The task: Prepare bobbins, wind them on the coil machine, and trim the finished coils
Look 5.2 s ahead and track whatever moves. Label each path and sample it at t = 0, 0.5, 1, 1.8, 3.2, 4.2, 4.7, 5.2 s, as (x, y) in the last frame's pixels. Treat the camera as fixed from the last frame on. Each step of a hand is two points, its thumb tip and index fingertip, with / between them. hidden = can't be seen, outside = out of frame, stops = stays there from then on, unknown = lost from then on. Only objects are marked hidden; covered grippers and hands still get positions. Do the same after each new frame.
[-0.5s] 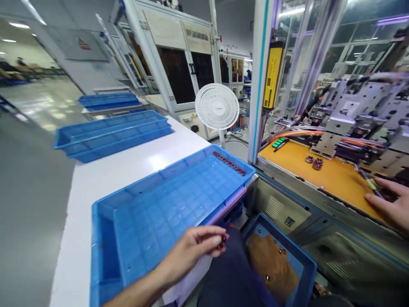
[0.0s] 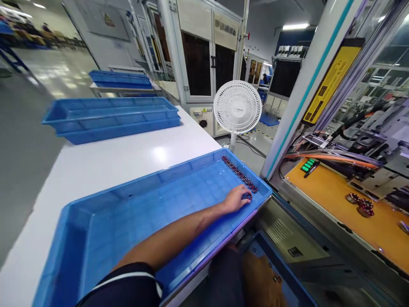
red wound stator coil: (247, 197) (256, 192) hidden hidden hidden hidden hidden hidden
copper wound stator coil: (352, 198) (352, 198) (352, 198) (320, 186) outside outside outside hidden
left hand: (252, 198)/(251, 195) (260, 196)/(258, 190) (326, 196)/(325, 179) (330, 189)/(326, 170) outside unknown

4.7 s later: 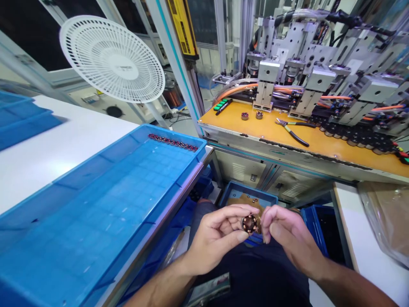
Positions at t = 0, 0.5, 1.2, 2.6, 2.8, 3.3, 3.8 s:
copper wound stator coil: (250, 223) (254, 233) (264, 249) (256, 252) (255, 251) (258, 250) (264, 240)
left hand: (247, 237)/(251, 217) (254, 246)/(258, 225) (263, 266)/(267, 243) (257, 286)/(263, 248) (252, 283)/(262, 246) (256, 279)/(264, 244) (262, 256)/(264, 236)
right hand: (264, 227)/(265, 236) (268, 233)/(278, 241) (257, 235)/(265, 236) (278, 270)/(280, 276) (283, 255)/(274, 245) (274, 254)/(266, 254) (281, 239)/(275, 246)

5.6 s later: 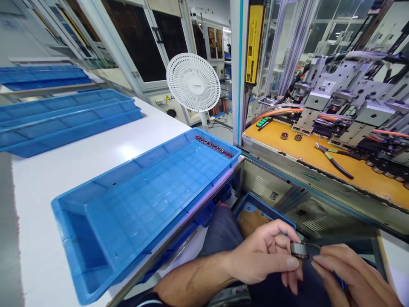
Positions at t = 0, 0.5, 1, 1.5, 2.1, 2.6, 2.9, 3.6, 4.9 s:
copper wound stator coil: (299, 250) (297, 263) (309, 246) (305, 243) (303, 236) (321, 242) (311, 246) (303, 244) (290, 237)
left hand: (296, 270)/(295, 247) (290, 252)/(295, 254) (292, 243)/(301, 242) (303, 252)/(290, 244) (302, 250)/(299, 235) (286, 215)/(286, 208) (315, 268)/(322, 237) (302, 253)/(315, 248) (284, 245)/(297, 241)

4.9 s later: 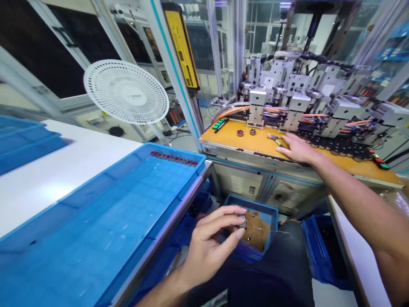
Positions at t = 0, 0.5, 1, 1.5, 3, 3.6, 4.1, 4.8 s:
green-and-black cutting pliers: (279, 142) (288, 197) (263, 246) (263, 247) (260, 245) (267, 238) (273, 232) hidden
copper wound stator coil: (242, 223) (238, 213) (241, 215) (241, 216) (240, 222) (240, 222) (238, 218) (158, 197)
left hand: (240, 231)/(246, 224) (236, 223)/(241, 217) (240, 224)/(245, 216) (240, 226)/(245, 218) (234, 235)/(227, 216) (235, 233)/(234, 215) (233, 228)/(238, 217) (157, 194)/(163, 194)
right hand: (276, 148)/(280, 137) (286, 209)/(281, 192) (267, 279)/(261, 234) (263, 268)/(256, 236) (272, 283)/(263, 235) (273, 265)/(266, 228) (278, 252)/(267, 221) unknown

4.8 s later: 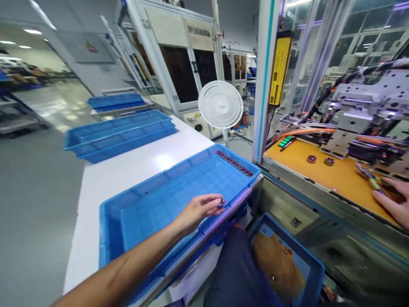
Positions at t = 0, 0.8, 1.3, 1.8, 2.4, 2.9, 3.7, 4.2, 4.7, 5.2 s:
green-and-black cutting pliers: hidden hidden (374, 183) (376, 187) (379, 189) (390, 199) stops
copper wound stator coil: (221, 203) (248, 178) hidden hidden hidden hidden hidden hidden hidden hidden
red wound stator coil: (311, 159) (311, 159) (311, 159) (316, 163) (324, 169) (334, 283) outside outside outside outside
left hand: (223, 202)/(224, 200) (250, 180)/(251, 176) (265, 162)/(264, 154) unknown

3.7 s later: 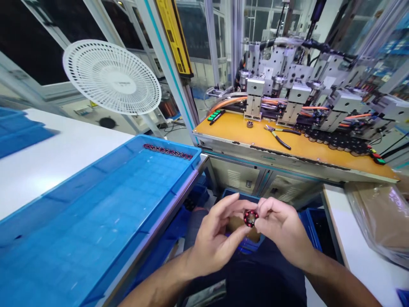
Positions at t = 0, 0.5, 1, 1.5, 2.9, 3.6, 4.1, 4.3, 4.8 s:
red wound stator coil: (251, 218) (250, 224) (252, 227) (254, 231) (249, 239) (246, 245) (247, 248) (249, 246) (254, 240)
left hand: (248, 230)/(237, 194) (248, 235)/(236, 199) (251, 245)/(257, 217) (251, 243)/(255, 221) (247, 255)/(254, 230) (249, 272)/(252, 241) (242, 273)/(254, 245) (246, 270)/(256, 242) (252, 257)/(257, 232)
right hand: (257, 223)/(263, 223) (261, 228)/(260, 229) (258, 224)/(265, 238) (265, 230)/(269, 239) (258, 235)/(259, 245) (266, 256)/(267, 261) (259, 253)/(256, 253) (262, 248)/(256, 249) (268, 240)/(263, 244)

